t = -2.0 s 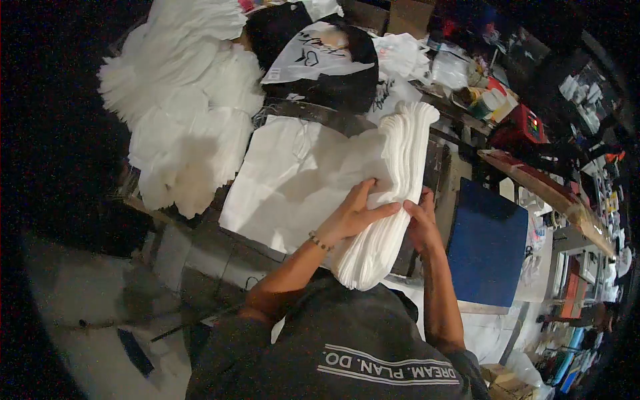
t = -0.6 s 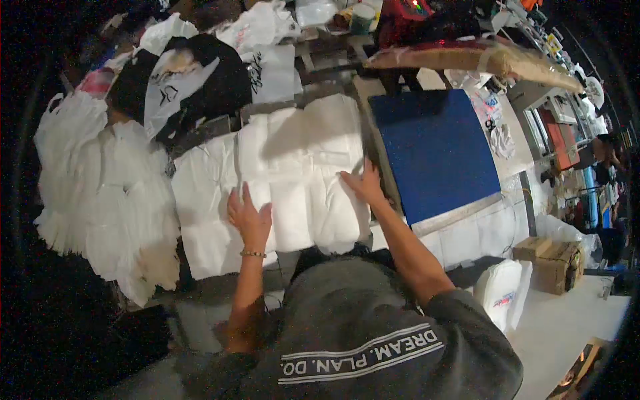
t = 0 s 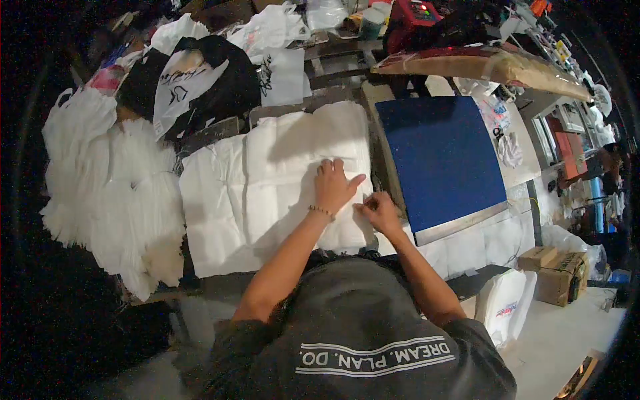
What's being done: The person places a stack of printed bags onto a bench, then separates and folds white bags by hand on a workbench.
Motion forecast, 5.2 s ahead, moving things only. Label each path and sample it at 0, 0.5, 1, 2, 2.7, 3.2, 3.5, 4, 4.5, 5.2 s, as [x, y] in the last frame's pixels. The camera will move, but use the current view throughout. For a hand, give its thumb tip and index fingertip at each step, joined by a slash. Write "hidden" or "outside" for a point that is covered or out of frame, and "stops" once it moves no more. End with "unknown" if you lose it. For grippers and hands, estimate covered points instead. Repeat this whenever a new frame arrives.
white bag: hidden hidden hidden [336, 159] [327, 154] [319, 157] [310, 152] [318, 162] [302, 177] [292, 214]
left hand: [364, 180]/[343, 165] [359, 173]/[340, 144] [357, 154]/[336, 141] [328, 152]/[322, 152] [315, 168]/[300, 156] [303, 176]/[298, 161] [304, 170]/[303, 165] [295, 175]/[291, 168] [282, 200]/[277, 185] [289, 249]/[283, 232]
right hand: [357, 208]/[367, 202] [348, 190]/[372, 179] [344, 202]/[368, 202] [341, 176]/[349, 167] [344, 188]/[345, 177] [339, 187]/[340, 175] [312, 174]/[313, 160] [330, 149]/[336, 133] [323, 156]/[336, 126] [303, 129]/[305, 112]

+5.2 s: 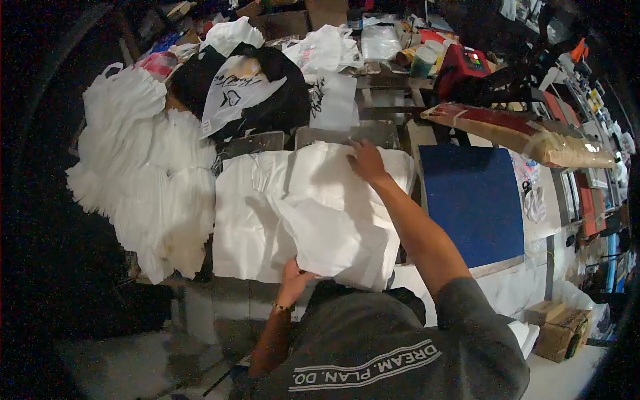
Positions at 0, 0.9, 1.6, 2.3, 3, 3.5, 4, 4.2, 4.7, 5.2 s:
left hand: [316, 270]/[313, 253] [324, 252]/[324, 254] [373, 188]/[341, 171] [332, 224]/[322, 224] [361, 198]/[356, 200] [332, 229]/[321, 241] [325, 254]/[314, 253] [323, 275]/[300, 264] [365, 208]/[356, 208] [356, 215]/[347, 216]
right hand: [348, 158]/[352, 143] [370, 159]/[376, 149] [370, 161]/[375, 153] [380, 168]/[378, 156] [377, 200]/[372, 179] [383, 190]/[382, 175] [393, 178]/[394, 165] [390, 175]/[390, 162] [368, 215]/[377, 212] [369, 216]/[375, 198]

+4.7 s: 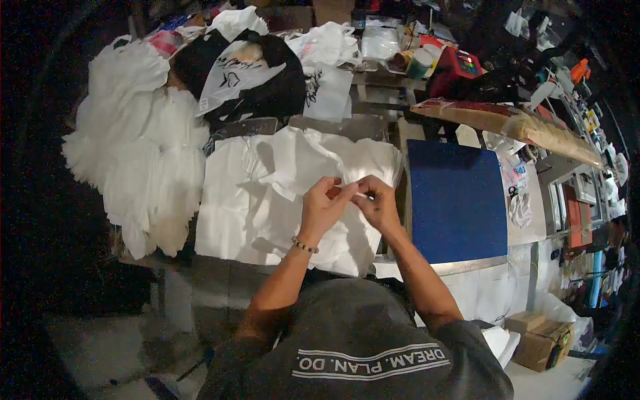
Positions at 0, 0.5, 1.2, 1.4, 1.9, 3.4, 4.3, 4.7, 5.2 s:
left hand: [349, 187]/[341, 187] [340, 193]/[331, 194] [301, 243]/[282, 251] [342, 199]/[328, 190] [300, 237]/[305, 232] [342, 152]/[346, 144] [325, 226]/[320, 223] [331, 162]/[336, 149] [308, 246]/[315, 241]
right hand: [351, 196]/[360, 193] [353, 196]/[360, 180] [369, 168]/[371, 172] [356, 180]/[361, 183] [378, 161]/[373, 167] [370, 182]/[373, 175] [379, 155]/[382, 149] [361, 186]/[362, 182] [374, 160]/[381, 150]

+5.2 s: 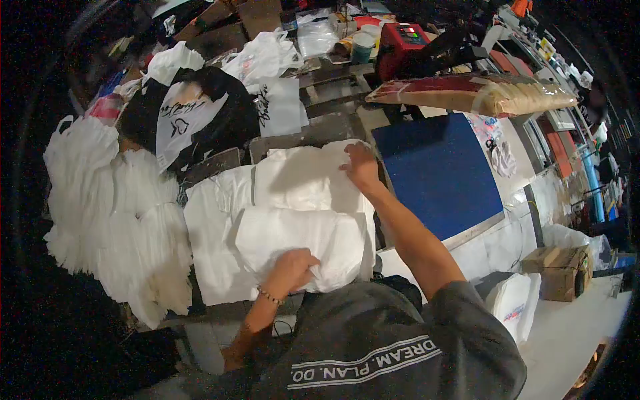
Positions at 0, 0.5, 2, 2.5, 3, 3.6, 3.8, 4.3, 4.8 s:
left hand: [308, 268]/[313, 262] [320, 259]/[314, 257] [312, 262]/[305, 251] [315, 259]/[304, 252] [308, 186]/[307, 172] [324, 275]/[318, 259] [324, 263]/[314, 256] [301, 202]/[293, 187] [307, 250]/[306, 244]
right hand: [344, 162]/[348, 150] [335, 165]/[337, 159] [345, 160]/[349, 155] [343, 166]/[337, 158] [331, 193]/[327, 187] [342, 160]/[348, 150] [346, 162]/[350, 157] [333, 207]/[325, 183] [339, 175]/[343, 165]

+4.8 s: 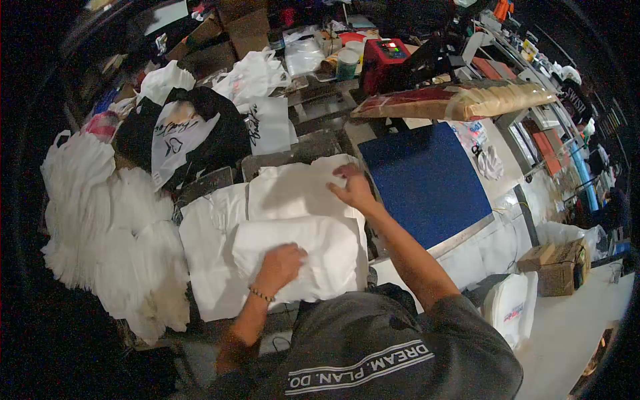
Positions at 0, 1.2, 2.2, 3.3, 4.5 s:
left hand: [301, 262]/[300, 257] [294, 201]/[298, 190] [314, 256]/[306, 254] [286, 230]/[290, 206] [308, 230]/[299, 206]
right hand: [328, 189]/[331, 179] [327, 214]/[322, 204] [337, 178]/[329, 167] [332, 246]/[318, 219] [317, 260]/[323, 251]

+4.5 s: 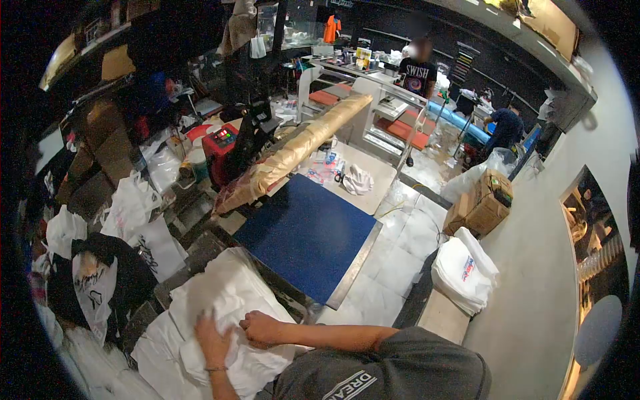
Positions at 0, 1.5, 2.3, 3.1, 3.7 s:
left hand: [231, 327]/[213, 311] [238, 332]/[222, 321] [243, 333]/[225, 321] [244, 334]/[226, 322] [251, 357]/[233, 338]
right hand: [252, 346]/[253, 337] [258, 358]/[242, 331] [258, 360]/[242, 334] [259, 359]/[245, 334] [268, 360]/[250, 336]

